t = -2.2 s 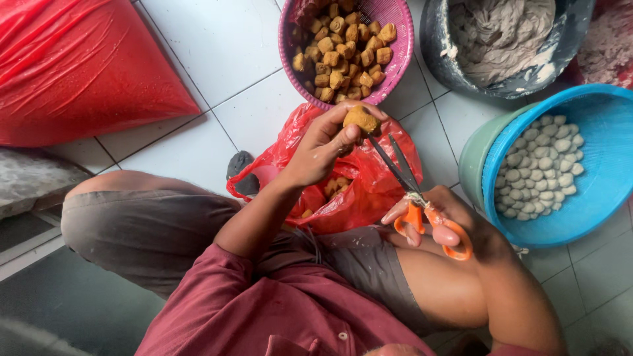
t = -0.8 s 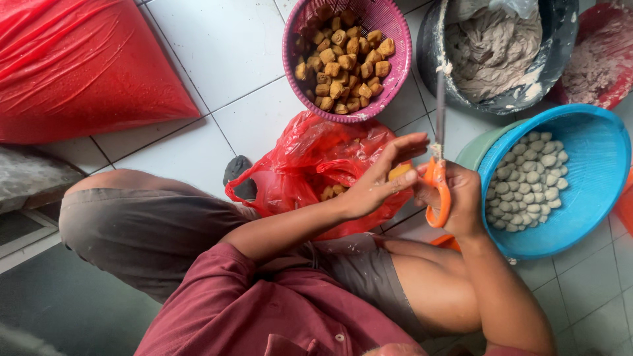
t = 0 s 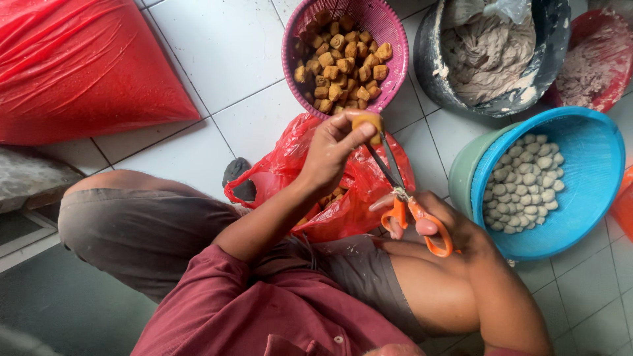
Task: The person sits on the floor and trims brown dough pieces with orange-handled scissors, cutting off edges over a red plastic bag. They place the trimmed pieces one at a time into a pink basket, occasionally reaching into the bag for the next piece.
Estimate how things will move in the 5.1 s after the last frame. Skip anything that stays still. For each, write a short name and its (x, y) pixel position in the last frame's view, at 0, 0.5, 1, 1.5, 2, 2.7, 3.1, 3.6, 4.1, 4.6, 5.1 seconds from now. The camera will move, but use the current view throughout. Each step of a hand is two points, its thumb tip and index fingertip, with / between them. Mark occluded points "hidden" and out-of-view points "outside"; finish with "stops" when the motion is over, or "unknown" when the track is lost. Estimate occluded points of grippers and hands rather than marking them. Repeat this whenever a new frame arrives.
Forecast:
orange-handled scissors: (402, 194) (411, 192) (427, 174) (426, 172) (417, 172) (420, 172) (413, 181) (406, 186) (405, 185) (410, 184) (414, 168)
brown dough piece: (367, 126) (395, 162) (376, 73) hidden hidden hidden hidden hidden hidden hidden hidden
brown dough piece: hidden hidden hidden hidden hidden hidden (366, 120) (351, 104) (372, 105) (396, 147) hidden
brown dough piece: hidden hidden hidden hidden hidden hidden hidden (340, 135) (349, 143) (377, 172) hidden
left hand: (371, 130)/(378, 122) (395, 170)/(397, 162) (358, 130)/(356, 123) (344, 199)/(347, 176) (347, 196)/(346, 186) (350, 197)/(347, 201) (366, 134)/(367, 121) (348, 106)/(358, 105) (357, 113)/(369, 111) (387, 153)/(388, 154) (400, 174)/(405, 172)
right hand: (425, 224)/(375, 209) (409, 208)/(397, 211) (425, 198)/(409, 194) (424, 199)/(408, 193) (414, 200)/(401, 194) (416, 201)/(404, 191) (426, 212)/(394, 202) (424, 214)/(386, 210) (424, 215)/(383, 207) (411, 201)/(395, 207) (400, 194)/(398, 183)

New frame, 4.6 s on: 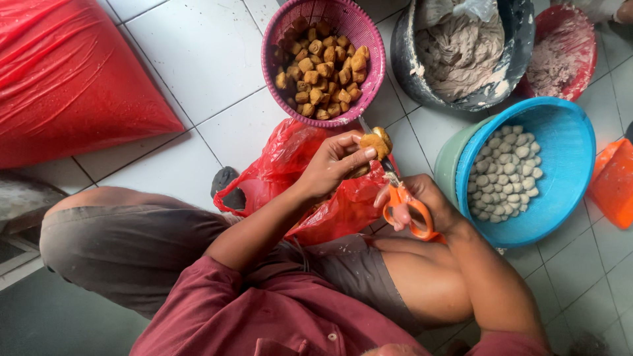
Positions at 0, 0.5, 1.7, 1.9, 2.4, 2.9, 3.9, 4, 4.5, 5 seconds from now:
orange-handled scissors: (393, 180) (396, 164) (397, 160) (379, 167) (409, 155) (388, 183) (420, 179) (417, 180) (409, 171) (402, 183)
brown dough piece: (358, 169) hidden (345, 103) (335, 97) (335, 97) (335, 97) hidden hidden hidden hidden
brown dough piece: hidden hidden hidden (369, 179) (367, 131) (355, 131) hidden hidden hidden hidden
left hand: (368, 151)/(370, 152) (382, 170)/(387, 168) (356, 123)/(359, 110) (368, 150)/(377, 132) (350, 130)/(365, 124) (348, 127)/(357, 122) (329, 206)/(330, 189) (329, 211)/(331, 200) (343, 214)/(340, 210) (347, 116)/(360, 114)
right hand: (395, 196)/(380, 203) (385, 190)/(382, 179) (391, 188)/(388, 181) (370, 190)/(368, 181) (394, 182)/(391, 179) (407, 213)/(371, 205) (423, 204)/(407, 195) (423, 206)/(408, 187) (410, 200)/(394, 190) (426, 206)/(382, 199)

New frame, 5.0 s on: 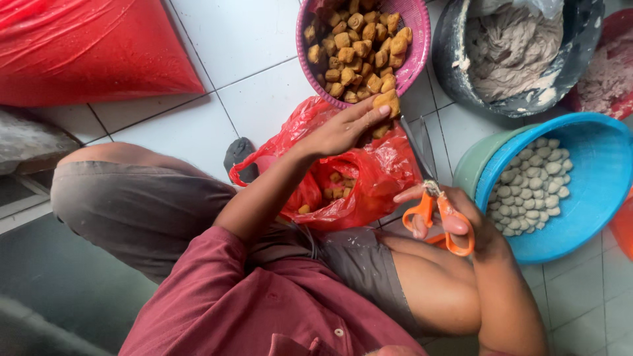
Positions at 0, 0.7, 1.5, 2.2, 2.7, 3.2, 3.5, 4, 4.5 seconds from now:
orange-handled scissors: (431, 188) (428, 181) (420, 161) (438, 164) (421, 186) (421, 183) (424, 181) (441, 154) (408, 184)
brown dough piece: (387, 103) (411, 148) hidden hidden hidden hidden hidden hidden hidden
brown dough piece: (381, 130) (392, 161) (408, 158) (404, 111) (381, 90) (384, 98) (404, 131) hidden hidden
brown dough piece: hidden hidden hidden (383, 132) (352, 98) (350, 106) (373, 133) (416, 160) (364, 98)
left hand: (384, 107)/(398, 107) (407, 158)/(416, 163) (405, 141)/(423, 134) (389, 107)/(399, 113) (370, 91)/(372, 77) (373, 101)/(381, 90) (393, 138)/(396, 127) (411, 148)/(431, 127) (346, 82)/(366, 76)
right hand: (455, 218)/(405, 200) (429, 208)/(411, 205) (404, 182)/(403, 177) (443, 205)/(410, 172) (448, 222)/(393, 199) (449, 217)/(393, 200) (452, 220)/(399, 199) (419, 178)/(425, 175) (436, 215)/(384, 201)

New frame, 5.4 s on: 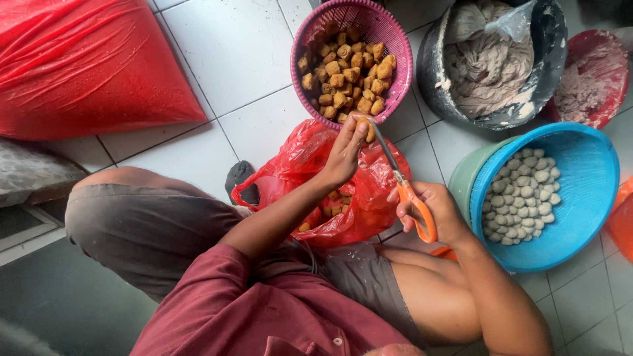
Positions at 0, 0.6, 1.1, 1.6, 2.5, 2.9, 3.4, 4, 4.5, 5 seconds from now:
orange-handled scissors: (401, 180) (413, 184) (410, 193) (434, 189) (426, 187) (425, 182) (427, 184) (411, 196) (417, 200) (434, 180)
brown dough piece: hidden (372, 119) (392, 150) hidden hidden hidden hidden hidden hidden hidden
brown dough piece: hidden hidden hidden hidden hidden hidden hidden (375, 115) (391, 149) (364, 86)
brown dough piece: hidden hidden hidden hidden hidden hidden hidden (348, 125) (367, 152) (372, 109)
left hand: (363, 121)/(374, 123) (376, 109)/(390, 94) (396, 160)/(392, 109) (353, 160)/(353, 162) (344, 213)/(346, 203) (331, 202)/(334, 197) (338, 195)/(343, 196) (363, 121)/(371, 110) (392, 156)/(391, 150) (368, 96)/(378, 101)
right hand: (406, 199)/(395, 200) (437, 212)/(395, 205) (430, 224)/(390, 210) (429, 219)/(422, 202) (423, 215)/(411, 206) (422, 214)/(408, 200) (420, 214)/(410, 202) (435, 228)/(388, 215) (435, 230)/(402, 219) (438, 205)/(427, 204)

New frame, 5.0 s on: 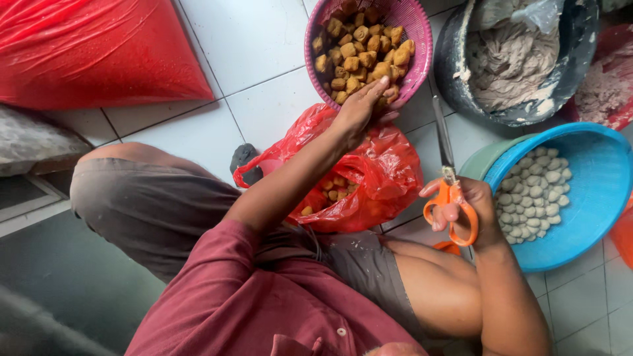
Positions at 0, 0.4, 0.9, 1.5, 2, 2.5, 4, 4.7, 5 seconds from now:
orange-handled scissors: (448, 175) (426, 179) (425, 189) (435, 173) (442, 169) (442, 165) (437, 183) (433, 188) (427, 188)
brown dough piece: (388, 97) (381, 96) (406, 135) (395, 93) hidden hidden hidden hidden hidden
left hand: (385, 83)/(395, 89) (374, 91)/(389, 85) (407, 142)/(412, 108) (376, 106)/(383, 91) (344, 201)/(345, 182) (331, 192)/(330, 184) (384, 101)/(383, 71) (351, 193)/(348, 175) (352, 193)/(351, 177)
right hand: (450, 201)/(438, 199) (448, 208)/(406, 198) (448, 224)/(403, 206) (432, 202)/(420, 196) (439, 199)/(423, 191) (440, 194)/(421, 187) (443, 203)/(420, 200) (441, 210)/(418, 204) (431, 207)/(415, 206)

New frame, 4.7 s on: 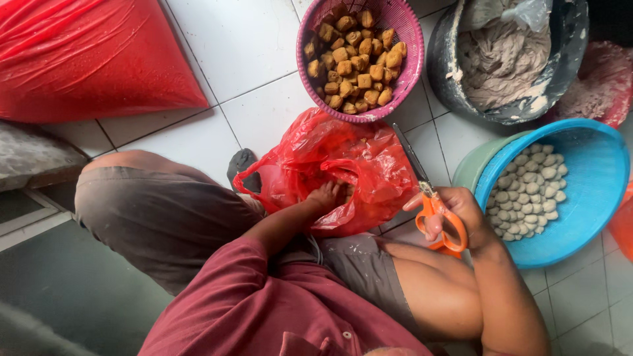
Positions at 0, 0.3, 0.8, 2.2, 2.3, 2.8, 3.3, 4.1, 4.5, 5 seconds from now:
orange-handled scissors: (426, 190) (421, 191) (414, 190) (423, 190) (424, 191) (430, 181) (443, 170) (420, 197) (416, 196) (420, 185)
brown dough piece: hidden hidden hidden (389, 111) (387, 108) (410, 159) hidden hidden hidden hidden
brown dough piece: hidden hidden hidden (360, 121) (356, 118) (380, 153) (398, 144) (381, 114) (402, 156) (401, 146)
left hand: (348, 196)/(344, 177) (349, 196)/(347, 180) (346, 198)/(347, 186) (380, 116)/(390, 95) (379, 114)/(388, 94) (408, 168)/(411, 157) (394, 138)/(412, 117) (380, 119)/(382, 88) (404, 168)/(413, 132) (391, 147)/(400, 124)
right hand: (435, 212)/(413, 206) (425, 210)/(410, 208) (417, 220)/(403, 208) (455, 215)/(396, 206) (458, 218)/(397, 206) (430, 200)/(411, 199) (439, 198)/(421, 190) (452, 234)/(393, 214) (412, 214)/(398, 211) (421, 199)/(404, 198)

